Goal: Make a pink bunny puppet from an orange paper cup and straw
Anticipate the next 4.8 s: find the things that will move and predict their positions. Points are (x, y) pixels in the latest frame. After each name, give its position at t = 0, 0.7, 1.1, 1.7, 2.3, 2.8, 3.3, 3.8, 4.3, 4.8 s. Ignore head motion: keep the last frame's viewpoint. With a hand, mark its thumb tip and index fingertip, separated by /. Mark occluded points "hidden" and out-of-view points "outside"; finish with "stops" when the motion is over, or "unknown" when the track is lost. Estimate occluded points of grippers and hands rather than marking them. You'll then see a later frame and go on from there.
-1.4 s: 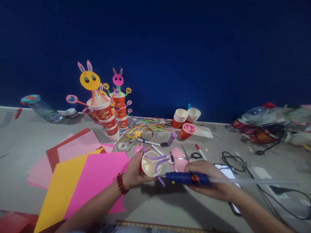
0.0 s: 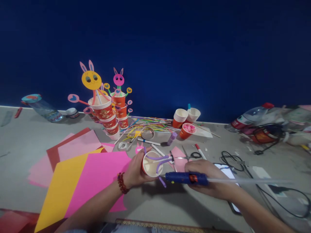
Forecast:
orange paper cup with purple and white straws: (152, 164) (152, 165) (152, 166) (155, 175) (158, 182) stops
blue hot glue gun: (187, 178) (189, 178) (201, 174) (210, 162) (186, 167) (184, 166) (185, 167) (185, 167) (185, 166) (196, 165)
left hand: (157, 177)/(151, 148) (156, 177)/(151, 149) (155, 180)/(151, 151) (158, 193)/(158, 158) (161, 201)/(160, 157) (162, 200)/(161, 157) (162, 202)/(162, 160) (163, 202)/(163, 161) (162, 202)/(163, 162) (162, 201)/(164, 163)
right hand: (186, 181)/(192, 181) (188, 182)/(194, 182) (192, 178)/(202, 182) (193, 165)/(198, 168) (182, 171)/(188, 173) (181, 171)/(187, 172) (181, 172)/(188, 173) (182, 173)/(190, 173) (181, 171)/(190, 174) (189, 174)/(194, 176)

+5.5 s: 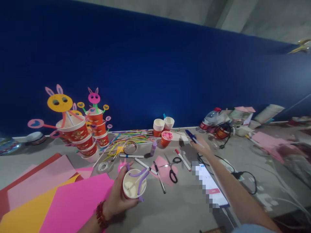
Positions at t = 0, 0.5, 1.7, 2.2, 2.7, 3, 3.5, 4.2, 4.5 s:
orange paper cup with purple and white straws: (134, 184) (134, 183) hidden (139, 194) (134, 182) (133, 179) (142, 195) (147, 203) (147, 203)
blue hot glue gun: (191, 137) (183, 138) (186, 141) stops
right hand: (192, 140)/(193, 139) (183, 141)/(184, 138) (178, 150)/(176, 149) (144, 174)/(142, 174) (146, 174)/(143, 169) (149, 174)/(146, 168) (148, 179)/(144, 176) (144, 188)/(144, 187) (143, 188)/(144, 187)

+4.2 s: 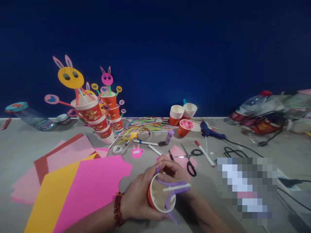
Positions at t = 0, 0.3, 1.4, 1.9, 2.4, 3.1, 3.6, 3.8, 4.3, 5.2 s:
orange paper cup with purple and white straws: (161, 193) (161, 193) (152, 179) (149, 172) (139, 167) (128, 161) (132, 163) (132, 164) (132, 168) (136, 176)
left hand: (166, 214)/(164, 164) (167, 214)/(163, 161) (160, 198)/(149, 154) (155, 188)/(145, 150) unknown
right hand: (158, 177)/(159, 176) (158, 177)/(158, 175) (170, 171)/(169, 174) (164, 174)/(160, 165) (166, 158)/(164, 155) (156, 162)/(155, 164) (140, 182)/(139, 182) (137, 184)/(139, 190) (133, 189)/(138, 199) (156, 175)/(153, 176)

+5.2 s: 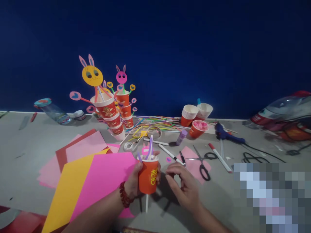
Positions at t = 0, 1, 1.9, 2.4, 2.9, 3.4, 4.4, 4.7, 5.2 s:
orange paper cup with purple and white straws: (148, 174) (157, 174) (158, 177) (156, 176) (158, 177) (168, 190) (168, 191) (169, 192) (167, 186)
left hand: (141, 162)/(157, 152) (161, 188)/(156, 151) (160, 190)/(155, 155) (158, 188)/(152, 153) (166, 195)/(156, 153) (177, 216)/(171, 163) (174, 217)/(168, 160) (176, 218)/(169, 163) (172, 207)/(168, 168)

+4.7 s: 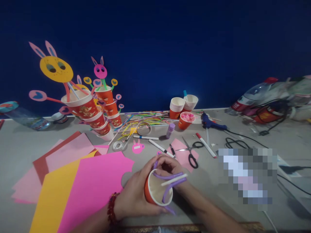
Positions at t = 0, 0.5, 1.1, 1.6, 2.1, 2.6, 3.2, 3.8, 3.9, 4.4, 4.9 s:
orange paper cup with purple and white straws: (158, 188) (157, 182) (150, 176) (143, 168) (145, 172) (145, 173) (144, 174) (145, 173) (145, 174) (144, 169) (146, 174)
left hand: (166, 211)/(158, 158) (163, 201)/(157, 164) (155, 191)/(148, 158) (149, 181)/(139, 153) (150, 186)/(141, 157) (150, 185)/(140, 157) (150, 188)/(140, 157) (150, 187)/(141, 158) (150, 187)/(140, 158) (149, 180)/(140, 155) (151, 186)/(141, 157)
right hand: (155, 171)/(157, 169) (154, 169)/(158, 165) (165, 157)/(164, 160) (155, 184)/(152, 178) (153, 188)/(152, 186) (153, 187)/(152, 186) (153, 189)/(152, 187) (153, 189)/(152, 187) (153, 187)/(152, 186) (153, 184)/(152, 182) (161, 184)/(161, 181)

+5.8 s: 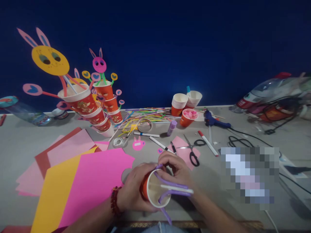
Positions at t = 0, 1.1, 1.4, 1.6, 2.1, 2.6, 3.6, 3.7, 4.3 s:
orange paper cup with purple and white straws: (156, 188) (156, 186) (156, 184) (155, 182) (136, 163) (134, 164) (139, 180) stops
left hand: (162, 208)/(158, 167) (159, 205)/(154, 165) (159, 201)/(154, 164) (157, 197)/(151, 161) (129, 151)/(144, 152) (123, 151)/(143, 149) (129, 162)/(152, 173) stops
right hand: (156, 170)/(158, 170) (156, 169)/(158, 166) (155, 168)/(157, 165) (157, 166)/(158, 160) (160, 157)/(157, 157) (156, 159)/(154, 157) (139, 155)/(142, 155) (140, 155)/(144, 156) (139, 153)/(145, 157)

